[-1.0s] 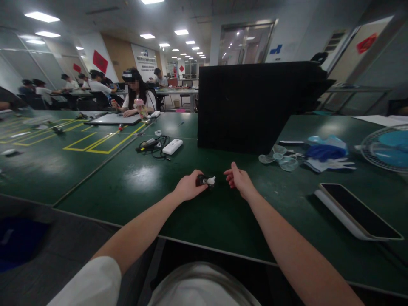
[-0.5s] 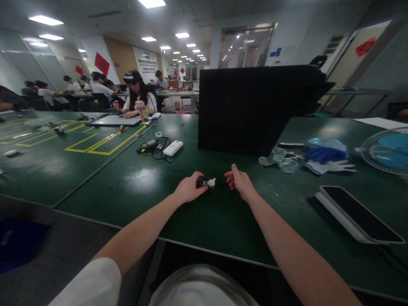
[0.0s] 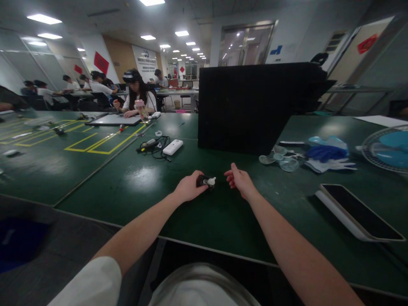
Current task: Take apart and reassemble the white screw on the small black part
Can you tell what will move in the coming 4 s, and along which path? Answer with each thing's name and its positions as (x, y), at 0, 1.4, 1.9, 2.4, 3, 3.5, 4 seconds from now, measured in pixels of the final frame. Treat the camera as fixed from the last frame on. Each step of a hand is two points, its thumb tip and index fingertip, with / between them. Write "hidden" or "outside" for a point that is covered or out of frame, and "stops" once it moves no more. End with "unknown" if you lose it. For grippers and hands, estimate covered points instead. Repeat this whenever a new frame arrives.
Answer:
small black plastic housing: (202, 181) (164, 161) (229, 182) (191, 164) (202, 179) stops
white plastic screw with gear collar: (212, 181) (174, 171) hidden hidden hidden hidden (226, 184)
small round white gear: (205, 181) (164, 177) (189, 182) (213, 186) (215, 177) (206, 183) (205, 181)
left hand: (206, 187)/(203, 176) (166, 161)/(160, 159) (230, 185)/(225, 175) (193, 165)/(189, 162) (203, 185)/(202, 173) (206, 188)/(206, 176) (205, 185)/(204, 175)
right hand: (233, 165)/(225, 175) (233, 165)/(226, 175) (271, 159)/(253, 166) (213, 189)/(212, 180) (218, 178)/(213, 175) (211, 181)/(207, 174) (229, 187)/(228, 182)

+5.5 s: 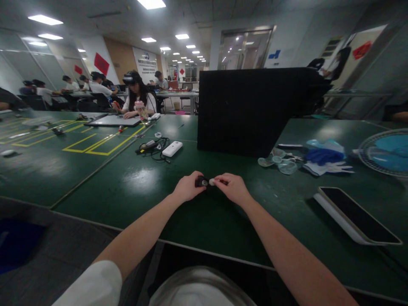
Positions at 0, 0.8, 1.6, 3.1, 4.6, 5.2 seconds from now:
small black plastic housing: (201, 181) (202, 182) (202, 183) (189, 170) (201, 185) (202, 183)
white plastic screw with gear collar: (212, 182) (210, 185) (212, 185) hidden hidden (232, 191)
left hand: (204, 188)/(203, 177) (206, 189)/(204, 177) (205, 188)/(204, 178) (191, 173)/(186, 167) (205, 192)/(205, 180) (202, 189)/(201, 178)
right hand: (215, 182)/(214, 182) (210, 186)/(210, 186) (254, 164)/(236, 167) (260, 164)/(236, 168) (207, 188)/(203, 188) (228, 180)/(235, 183)

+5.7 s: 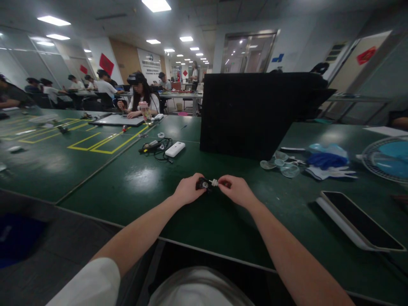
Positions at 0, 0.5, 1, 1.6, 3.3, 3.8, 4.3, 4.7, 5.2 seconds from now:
small black plastic housing: (203, 184) (203, 184) (203, 184) (203, 184) (151, 164) (215, 177) (216, 166) (204, 175) (205, 182)
white plastic screw with gear collar: (215, 183) (214, 184) (211, 186) (213, 184) (226, 186) stops
small round white gear: (205, 184) (205, 185) (205, 185) (206, 184) (164, 179) (164, 179) (164, 179) (217, 188) (214, 187)
left hand: (204, 190)/(204, 179) (205, 190)/(204, 179) (206, 191)/(205, 179) (207, 190)/(204, 179) (154, 165)/(150, 159) (216, 179)/(210, 172) (215, 169)/(211, 165) (203, 179)/(200, 171) (205, 186)/(203, 176)
right hand: (220, 186)/(218, 183) (217, 183)/(214, 182) (213, 186)/(211, 186) (269, 168)/(243, 164) (266, 165)/(245, 165) (269, 166)/(245, 165) (244, 168)/(236, 171) (215, 190)/(214, 188) (217, 182)/(213, 179)

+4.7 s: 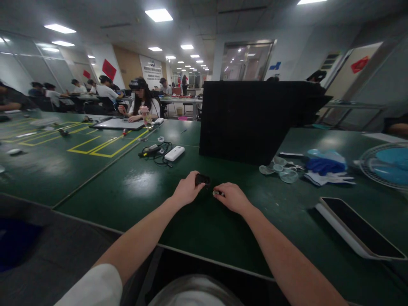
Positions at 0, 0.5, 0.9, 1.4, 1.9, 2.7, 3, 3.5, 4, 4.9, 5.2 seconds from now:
small black plastic housing: (203, 179) (204, 187) (204, 187) (207, 190) (203, 187) (204, 189) (205, 186) (203, 188) (201, 188) (150, 169) (183, 168)
white plastic screw with gear collar: (225, 191) (225, 191) (225, 191) (225, 191) (219, 187) (213, 190) (213, 189) (213, 190) (211, 189) (168, 173) (168, 173)
small round white gear: (216, 193) (213, 192) (211, 191) (208, 190) (204, 187) (207, 190) (207, 187) (206, 189) (204, 188) (166, 184) (176, 188)
left hand: (202, 183)/(199, 175) (204, 191)/(202, 180) (208, 195)/(207, 183) (207, 195)/(206, 183) (205, 191)/(203, 182) (207, 195)/(205, 184) (207, 194)/(205, 183) (206, 194)/(205, 183) (205, 193)/(203, 183) (155, 171)/(149, 164) (185, 169)/(179, 164)
right hand: (214, 195)/(212, 192) (216, 187)/(212, 184) (209, 190)/(204, 185) (222, 178)/(222, 178) (219, 192)/(220, 185) (216, 193)/(211, 191) (216, 193)/(212, 183) (266, 172)/(242, 169) (263, 171)/(242, 169) (259, 170)/(240, 169) (259, 170)/(239, 170)

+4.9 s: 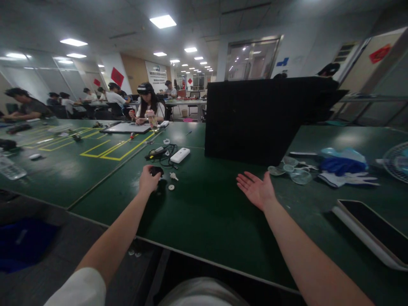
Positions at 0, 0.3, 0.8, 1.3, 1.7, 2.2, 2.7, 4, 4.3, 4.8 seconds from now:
small black plastic housing: (156, 172) (189, 170) (244, 197) (203, 173) (211, 188) stops
white plastic screw with gear collar: (173, 176) (173, 176) (173, 176) (173, 176) (173, 176) (173, 176) (252, 191) (221, 190) stops
small round white gear: (171, 187) (182, 191) (200, 198) (220, 206) (229, 195) (222, 193) (215, 191) stops
left hand: (161, 173)/(155, 167) (190, 172)/(185, 166) (246, 202)/(241, 191) (205, 177)/(201, 171) (211, 193)/(210, 182) (215, 199)/(215, 186) (213, 195)/(213, 184) stops
right hand: (268, 172)/(247, 171) (267, 172)/(246, 172) (273, 173)/(246, 174) (219, 209)/(219, 202) (228, 197)/(228, 197) (218, 195)/(214, 194) (252, 190)/(249, 181) (223, 190)/(221, 190) (220, 191)/(218, 189) (273, 174)/(243, 173)

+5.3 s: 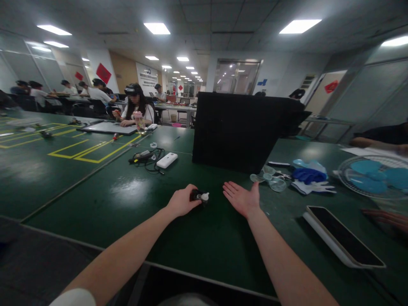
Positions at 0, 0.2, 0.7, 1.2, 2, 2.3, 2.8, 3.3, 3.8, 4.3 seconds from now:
small black plastic housing: (196, 196) (196, 195) (196, 195) (194, 195) (154, 179) (151, 173) (210, 191) (182, 180) (191, 196) (194, 199)
white plastic screw with gear collar: (205, 196) (205, 196) (204, 196) (203, 196) (167, 187) (167, 187) (187, 192) (206, 197) hidden hidden
small round white gear: (199, 196) (199, 196) (198, 196) (198, 196) (159, 186) (164, 200) (164, 200) (164, 200) (204, 202) hidden
left hand: (200, 201)/(197, 191) (200, 201)/(197, 191) (199, 201)/(197, 191) (199, 201)/(197, 191) (152, 188)/(159, 180) (154, 177)/(147, 171) (211, 194)/(206, 187) (185, 183)/(181, 176) (191, 201)/(191, 190) (195, 206)/(195, 194)
right hand: (257, 181)/(230, 180) (256, 180)/(230, 180) (254, 181)/(230, 179) (250, 181)/(230, 179) (248, 179)/(230, 179) (248, 179)/(229, 178) (253, 180)/(230, 178) (213, 198)/(212, 198) (204, 204)/(202, 204) (200, 199)/(198, 200)

